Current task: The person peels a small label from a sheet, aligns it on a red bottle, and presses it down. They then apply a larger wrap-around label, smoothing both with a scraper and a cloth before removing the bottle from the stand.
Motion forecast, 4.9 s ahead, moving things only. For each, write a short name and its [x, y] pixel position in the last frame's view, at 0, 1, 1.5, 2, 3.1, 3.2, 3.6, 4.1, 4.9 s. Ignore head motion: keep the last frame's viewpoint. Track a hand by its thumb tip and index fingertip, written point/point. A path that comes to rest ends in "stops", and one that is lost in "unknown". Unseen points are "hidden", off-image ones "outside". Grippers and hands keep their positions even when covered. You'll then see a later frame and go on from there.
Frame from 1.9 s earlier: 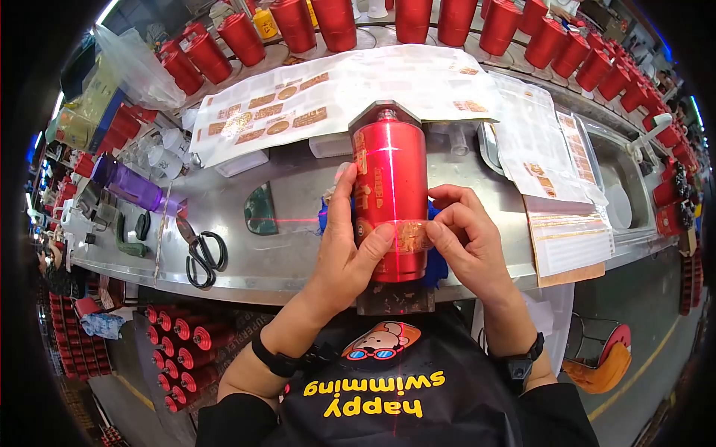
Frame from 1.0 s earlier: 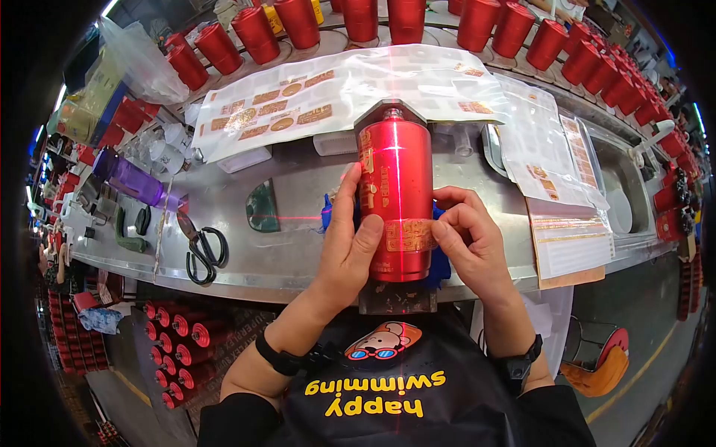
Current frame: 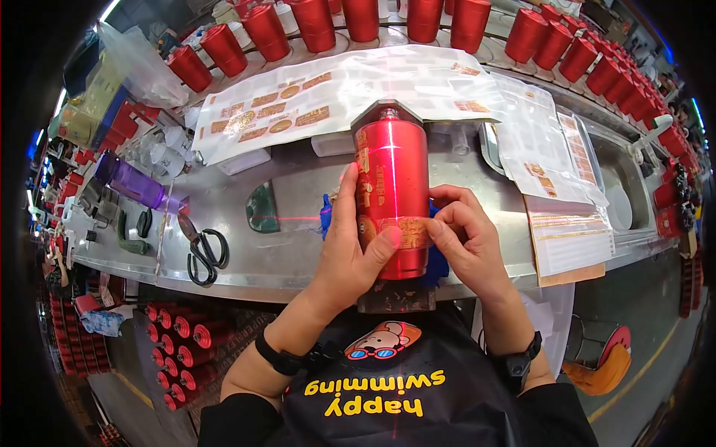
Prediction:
red bottle: [392, 197] [395, 196] [394, 196] [391, 194] [390, 196] [391, 196] [391, 196] [392, 191] [394, 181]
yellow plastic scraper: hidden [468, 222] [448, 238] [421, 230] hidden hidden [438, 226] [443, 221] [480, 247]
gold patterned label: [409, 232] [410, 234] [395, 232] [386, 227] [409, 230] [411, 231] [405, 231] hidden hidden
left hand: [397, 230]/[351, 169] [413, 277]/[381, 193] [404, 272]/[368, 200] [389, 278]/[401, 249] [392, 275]/[338, 203] [393, 275]/[340, 204] [392, 274]/[348, 205] unknown
right hand: [429, 224]/[435, 230] [467, 203]/[468, 177] [450, 218]/[453, 202] [428, 248]/[434, 239] [427, 261]/[427, 253] [425, 254]/[426, 240] [434, 206]/[439, 203] [442, 231]/[450, 223] [486, 240]/[485, 230]

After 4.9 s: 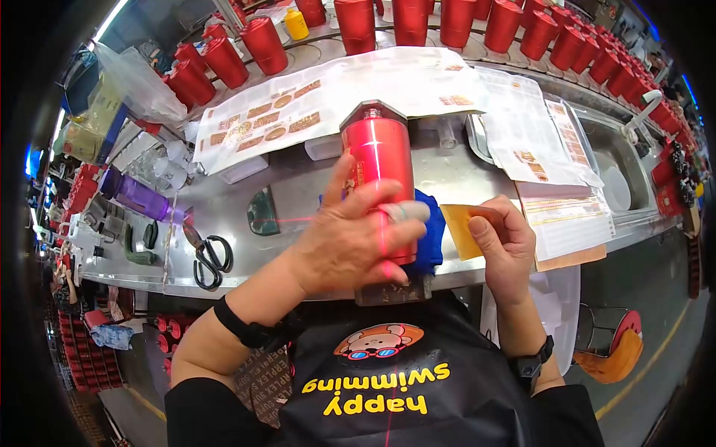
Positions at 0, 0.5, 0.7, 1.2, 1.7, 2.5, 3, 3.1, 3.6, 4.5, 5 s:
red bottle: [378, 173] [377, 171] [378, 174] [375, 187] [379, 188] [375, 188] [376, 188] [375, 187] [374, 188] [375, 184] [386, 191]
yellow plastic scraper: [465, 229] [460, 228] [452, 229] [413, 158] hidden hidden [399, 218] [394, 194] [409, 223] [426, 226] hidden
left hand: [410, 281]/[414, 229] [413, 257]/[418, 218] [400, 260]/[408, 215] [379, 261]/[340, 191] [388, 265]/[340, 194] [388, 263]/[340, 192] [391, 265]/[339, 188] [391, 265]/[336, 189] [394, 263]/[346, 188] [389, 261]/[384, 218] [380, 262]/[338, 211]
right hand: [471, 222]/[469, 213] [467, 216]/[467, 210] [451, 219]/[452, 214] [411, 172]/[415, 164] [399, 257]/[400, 242] [405, 231]/[399, 214] [402, 212]/[408, 199] [394, 219]/[397, 208] [404, 200]/[410, 201] [426, 203]/[429, 204] [570, 237]/[562, 221]

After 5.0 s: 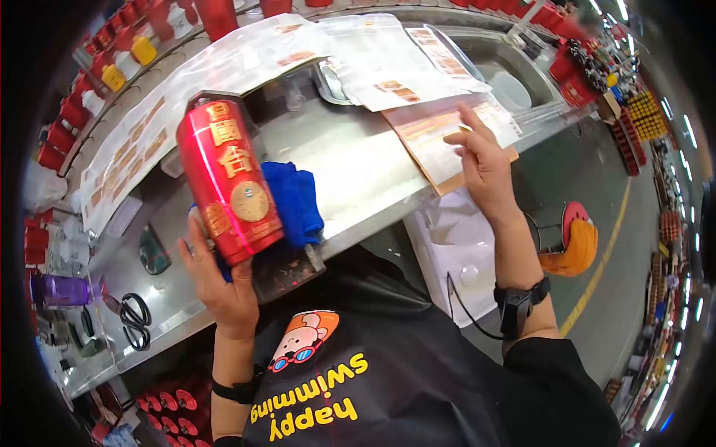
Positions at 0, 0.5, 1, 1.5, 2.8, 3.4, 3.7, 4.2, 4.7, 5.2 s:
red bottle: [228, 179] [228, 179] [228, 179] [226, 180] [211, 178] [217, 181] [216, 181] [219, 181] stops
thin gold strip label: hidden hidden hidden hidden [312, 204] [291, 209] [275, 235] [271, 242] [282, 232] [306, 182]
left hand: [249, 254]/[193, 219] [243, 254]/[198, 219] [243, 253]/[198, 219] [246, 255]/[190, 223] [266, 252]/[265, 233] [220, 253]/[183, 209] [231, 233]/[195, 192] [234, 230]/[197, 189] [244, 272]/[240, 243] [266, 257]/[286, 235]
right hand: [463, 147]/[446, 133] [468, 151]/[454, 137] [458, 150]/[451, 142] [438, 146]/[440, 141] [337, 197]/[344, 199] [310, 213]/[317, 211] [293, 229]/[300, 224] [285, 234]/[292, 228] [293, 219]/[299, 218] [321, 180]/[326, 183]

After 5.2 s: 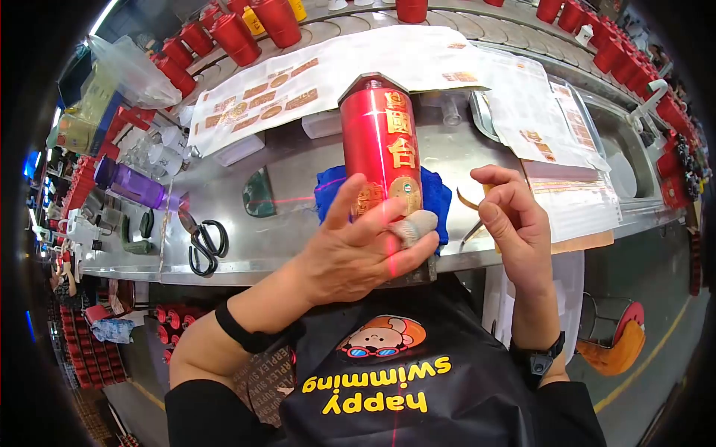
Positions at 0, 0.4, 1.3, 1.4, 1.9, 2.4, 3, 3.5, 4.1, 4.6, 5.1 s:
red bottle: [383, 160] [381, 163] [370, 167] [372, 164] [376, 165] stops
thin gold strip label: [467, 202] [471, 208] [388, 260] [389, 249] [394, 239] [406, 237] [404, 237] [408, 237] stops
left hand: [396, 251]/[426, 240] [375, 258]/[402, 243] [381, 253]/[374, 226] [373, 248]/[365, 240] [371, 234]/[352, 223] [386, 232]/[351, 200] [378, 231]/[347, 197] [390, 237]/[349, 191] stops
right hand: [482, 207]/[482, 211] [484, 214]/[483, 217] [400, 263]/[407, 255] [405, 252]/[414, 245] [417, 235]/[425, 230] [425, 234]/[434, 230] [428, 238]/[437, 233] [426, 241]/[435, 236] [430, 243]/[441, 239] [431, 239]/[441, 237] [432, 235]/[441, 234]

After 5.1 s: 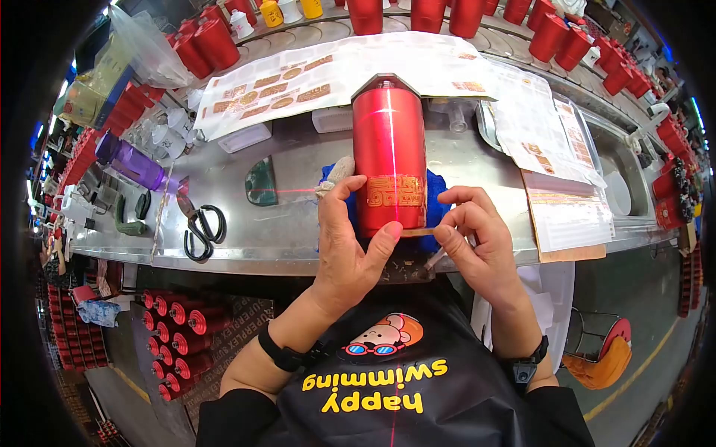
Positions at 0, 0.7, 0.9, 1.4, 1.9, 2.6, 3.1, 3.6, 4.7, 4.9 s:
red bottle: [389, 161] [390, 160] [389, 159] [390, 159] [386, 150] [378, 151] [389, 160] stops
thin gold strip label: [417, 232] [418, 229] [425, 229] [423, 230] [423, 235] [413, 233] [402, 233] [412, 231] [426, 232] [431, 233]
left hand: [397, 226]/[359, 178] [383, 253]/[399, 247] [385, 260]/[409, 250] [387, 244]/[382, 214] [411, 243]/[400, 228] [388, 233]/[375, 227] [373, 225]/[363, 220] [383, 224]/[361, 195] [392, 262]/[412, 255] [403, 261]/[422, 253]

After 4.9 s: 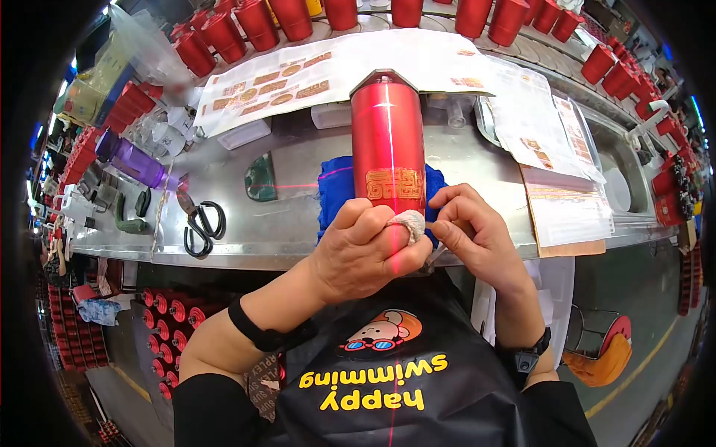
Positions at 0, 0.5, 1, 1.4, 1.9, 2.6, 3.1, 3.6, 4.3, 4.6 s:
thin gold strip label: [428, 226] [425, 224] [428, 224] [424, 222] [410, 223] [411, 223] [409, 225] [412, 225] [420, 226] [429, 225]
left hand: [401, 254]/[420, 245] [399, 251]/[411, 243] [394, 244]/[406, 241] [390, 239]/[401, 240] [381, 230]/[369, 206] [384, 228]/[370, 167] [383, 221]/[359, 167] [385, 218]/[361, 165] [386, 248]/[400, 236] [404, 254]/[426, 241]
right hand: [433, 228]/[440, 228] [434, 227]/[445, 229] [444, 228]/[455, 232] [441, 225]/[452, 230] [443, 227]/[453, 228] [426, 238]/[434, 217] [433, 240]/[445, 239] [439, 227]/[451, 228] stops

